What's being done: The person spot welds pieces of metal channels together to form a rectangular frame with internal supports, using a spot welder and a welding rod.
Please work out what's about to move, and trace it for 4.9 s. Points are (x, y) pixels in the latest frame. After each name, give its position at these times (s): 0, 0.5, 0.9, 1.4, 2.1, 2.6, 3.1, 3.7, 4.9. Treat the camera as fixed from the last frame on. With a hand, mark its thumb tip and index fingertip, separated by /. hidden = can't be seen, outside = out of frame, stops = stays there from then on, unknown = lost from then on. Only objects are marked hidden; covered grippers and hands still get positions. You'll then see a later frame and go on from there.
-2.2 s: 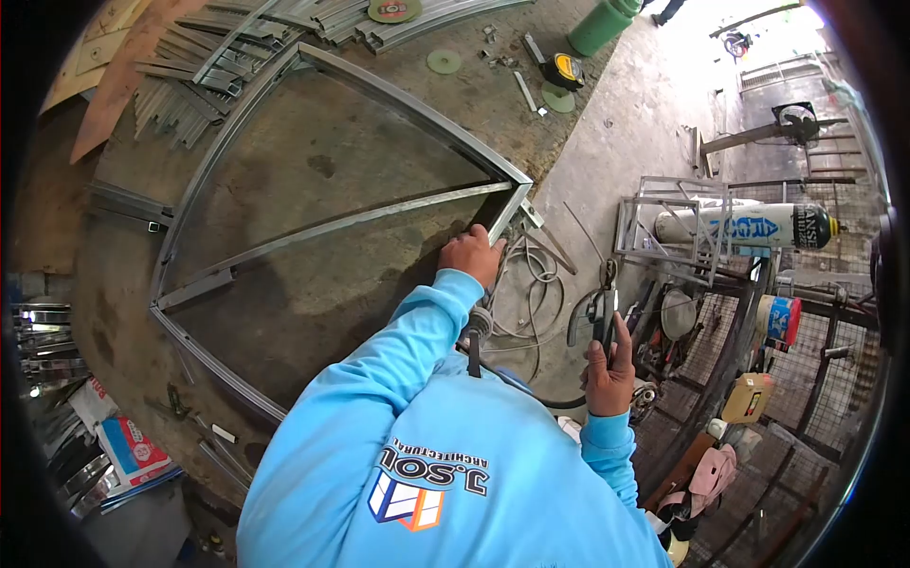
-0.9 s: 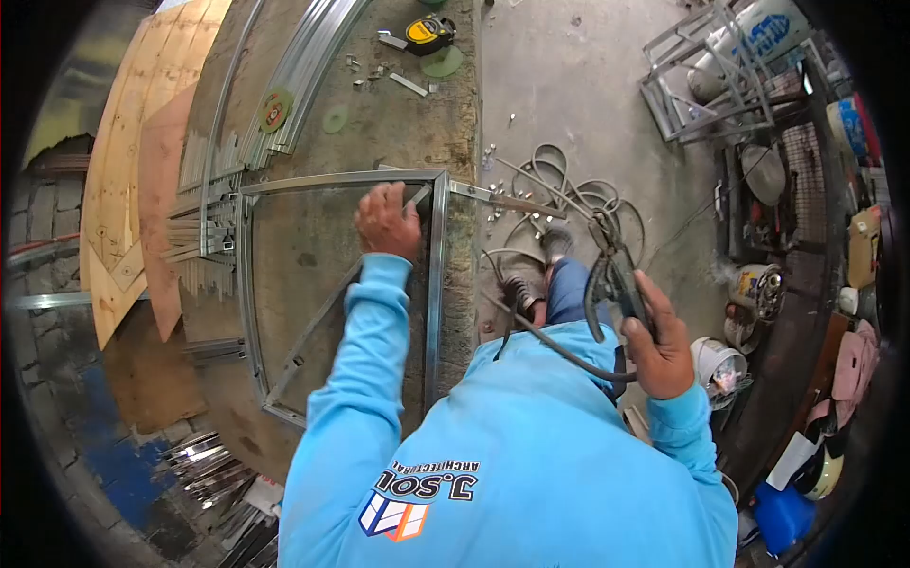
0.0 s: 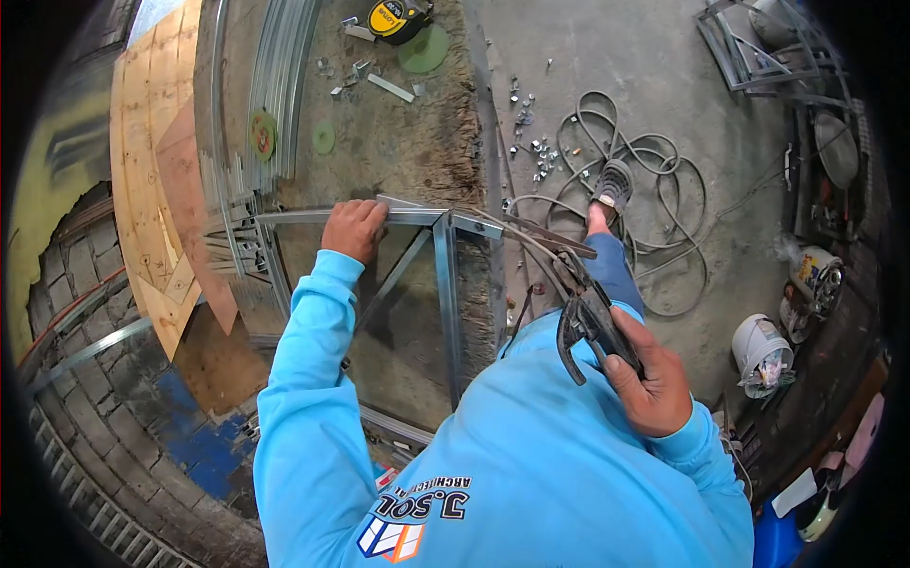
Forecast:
rectangular metal frame with diagonal brace: (364, 315) (363, 314) (363, 315) (365, 317) (365, 319) (364, 319) (364, 319) (356, 324) (353, 344)
black electrode holder with welding rod: (597, 324) (572, 318) (561, 316) (563, 318) (563, 317) (562, 314) (563, 321) (568, 312) (667, 396)
right hand: (612, 364)/(616, 313) (587, 362)/(591, 311) (577, 360)/(579, 308) (576, 360)/(578, 309) (575, 360)/(577, 311) (583, 359)/(586, 312) (575, 362)/(580, 313) (586, 351)/(584, 323) (649, 455)/(693, 395)

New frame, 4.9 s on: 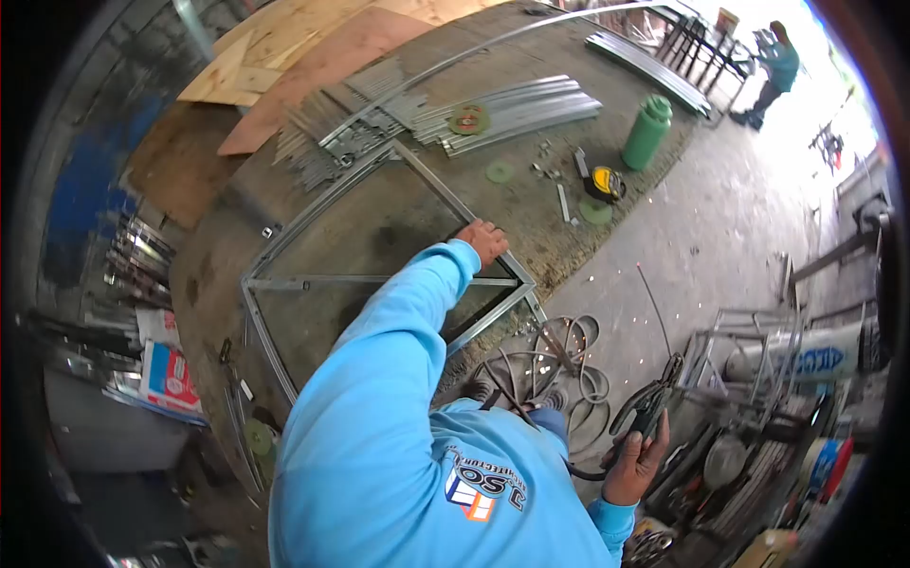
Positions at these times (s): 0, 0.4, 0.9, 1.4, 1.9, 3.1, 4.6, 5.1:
rectangular metal frame with diagonal brace: (381, 281) (373, 279) (363, 278) (363, 221) (382, 198) (350, 244) (352, 253) (346, 259)
black electrode holder with welding rod: (647, 412) (627, 290) (539, 197) (537, 219) (537, 219) (537, 219) (509, 191) (410, 164)
left hand: (490, 252)/(498, 246) (453, 202)/(439, 199) (433, 171)/(421, 178) (432, 175)/(422, 177) (429, 177)/(420, 177) (413, 151)/(399, 155) stops
right hand: (637, 434)/(663, 410) (613, 338)/(641, 288) (533, 218)/(547, 204) (449, 206)/(458, 190) (455, 215)/(458, 200) (453, 213)/(456, 199) (486, 217)/(502, 205) (404, 173)/(418, 156)

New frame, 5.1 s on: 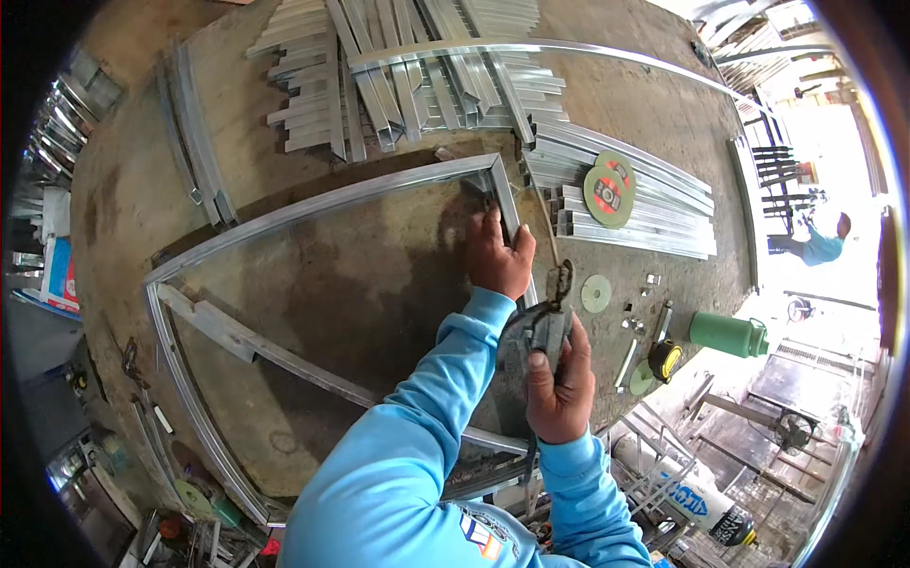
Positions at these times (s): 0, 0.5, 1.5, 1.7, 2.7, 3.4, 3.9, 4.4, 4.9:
black electrode holder with welding rod: (547, 327) (551, 310) (582, 453) (604, 403) (527, 294) stops
left hand: (524, 229)/(497, 206) (523, 232)/(491, 186) (516, 212)/(487, 194) (517, 212)/(494, 211) (519, 221)/(506, 211) (522, 210)/(500, 207) (527, 222)/(508, 214) (523, 213)/(499, 210) (520, 216)/(497, 214)
right hand: (536, 356)/(566, 314) (542, 332)/(564, 302) (582, 480)/(615, 424) (591, 438)/(643, 379) (521, 320)/(552, 277) stops

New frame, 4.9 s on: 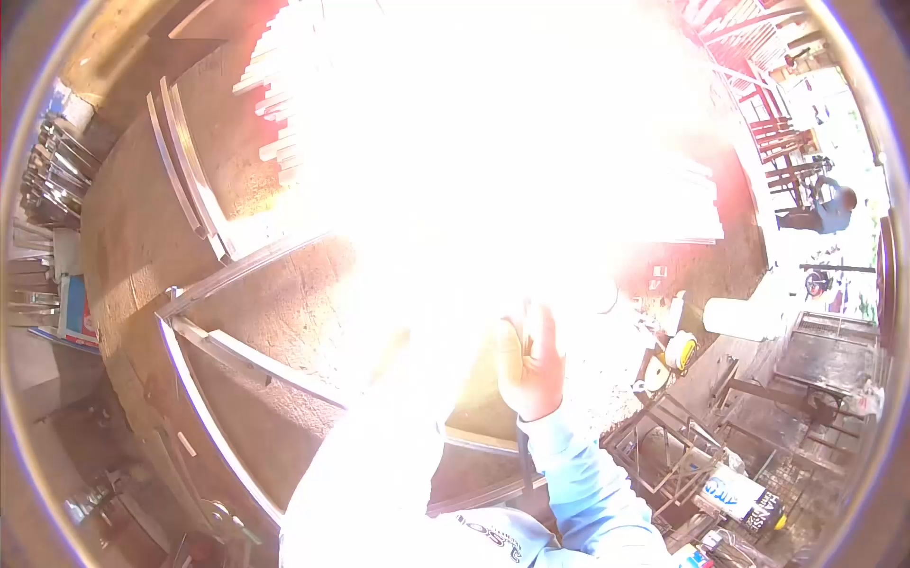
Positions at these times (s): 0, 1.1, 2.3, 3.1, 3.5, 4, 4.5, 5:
rectangular metal frame with diagonal brace: (346, 381) (350, 382) (351, 382) (349, 374) (434, 390) (357, 378) (345, 380) (434, 392)
left hand: (508, 221)/(485, 222) (501, 233)/(479, 228) (507, 219)/(483, 221) (503, 216)/(485, 216) (498, 213)/(476, 206) (498, 218)/(486, 213) (503, 220)/(486, 223) (493, 218)/(477, 215)
right hand: (509, 331)/(537, 289) (487, 339)/(501, 303) (505, 328)/(537, 284) (498, 333)/(529, 285) (504, 341)/(542, 286) (505, 334)/(538, 285) (499, 328)/(529, 285) (501, 340)/(544, 285)

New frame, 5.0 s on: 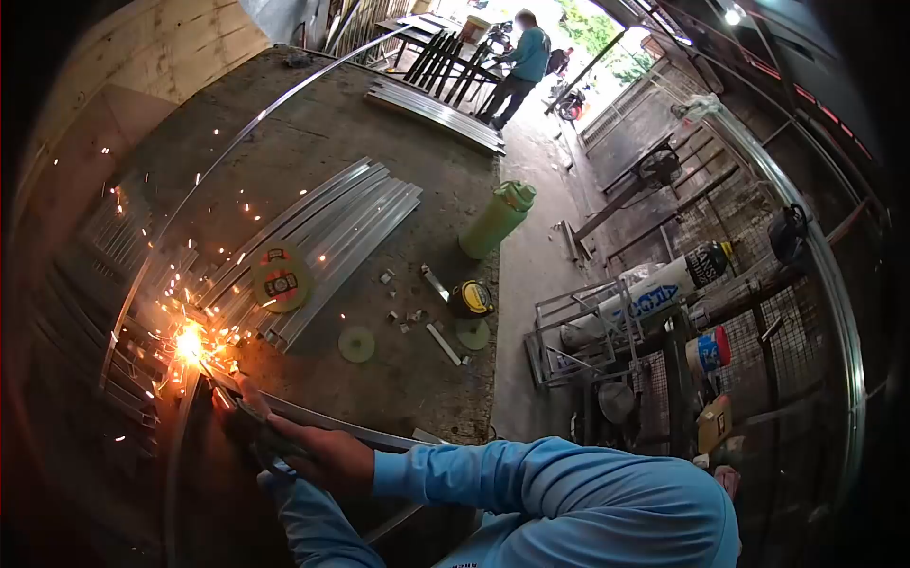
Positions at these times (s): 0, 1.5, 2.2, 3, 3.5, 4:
rectangular metal frame with diagonal brace: (334, 518) (279, 563) stops
right hand: (294, 464)/(271, 412) (289, 454)/(274, 416) (288, 457)/(277, 415) (291, 460)/(276, 415) (289, 457)/(278, 415) (298, 468)/(271, 439)

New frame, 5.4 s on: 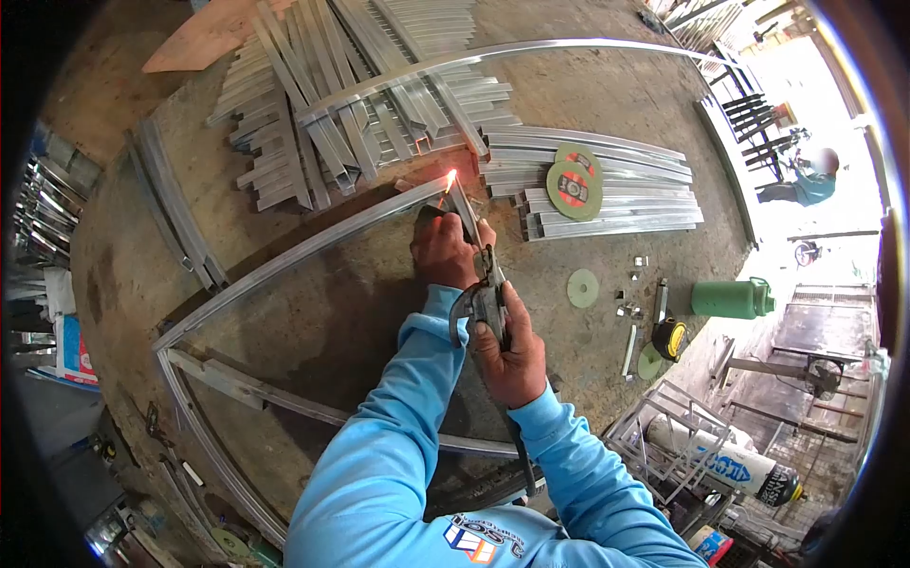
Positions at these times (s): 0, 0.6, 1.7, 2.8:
right hand: (480, 331)/(505, 290) (487, 333)/(508, 294) (479, 329)/(503, 288) (507, 325)/(522, 280)

